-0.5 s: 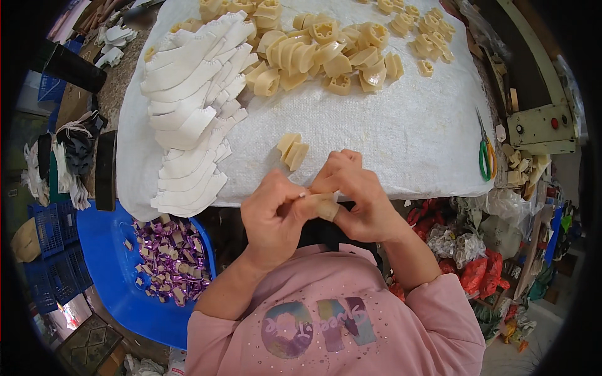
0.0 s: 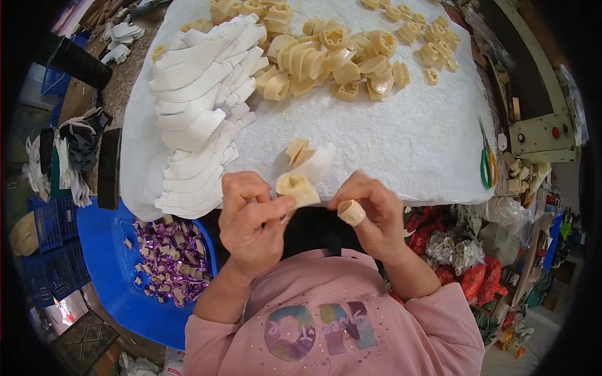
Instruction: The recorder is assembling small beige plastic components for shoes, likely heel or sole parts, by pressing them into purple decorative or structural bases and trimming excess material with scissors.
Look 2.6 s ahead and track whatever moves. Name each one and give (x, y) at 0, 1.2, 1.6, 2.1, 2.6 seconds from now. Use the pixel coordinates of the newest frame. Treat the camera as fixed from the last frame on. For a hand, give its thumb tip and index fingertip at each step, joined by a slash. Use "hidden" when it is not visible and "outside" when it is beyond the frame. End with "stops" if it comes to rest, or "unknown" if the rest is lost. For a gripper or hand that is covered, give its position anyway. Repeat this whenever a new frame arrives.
beige plastic shoe heel: (297, 189) (322, 218) (329, 206) (332, 210) (338, 194)
shiny purple strip with white backing: (318, 164) (318, 215) (324, 199) stops
left hand: (290, 204)/(290, 202) (320, 218)/(316, 222) (322, 213)/(314, 206) (332, 207)/(323, 201) (306, 220)/(319, 186)
right hand: (333, 219)/(335, 197) (331, 214)/(316, 182) (343, 206)/(333, 183) (333, 204)/(339, 196) (336, 215)/(339, 163)

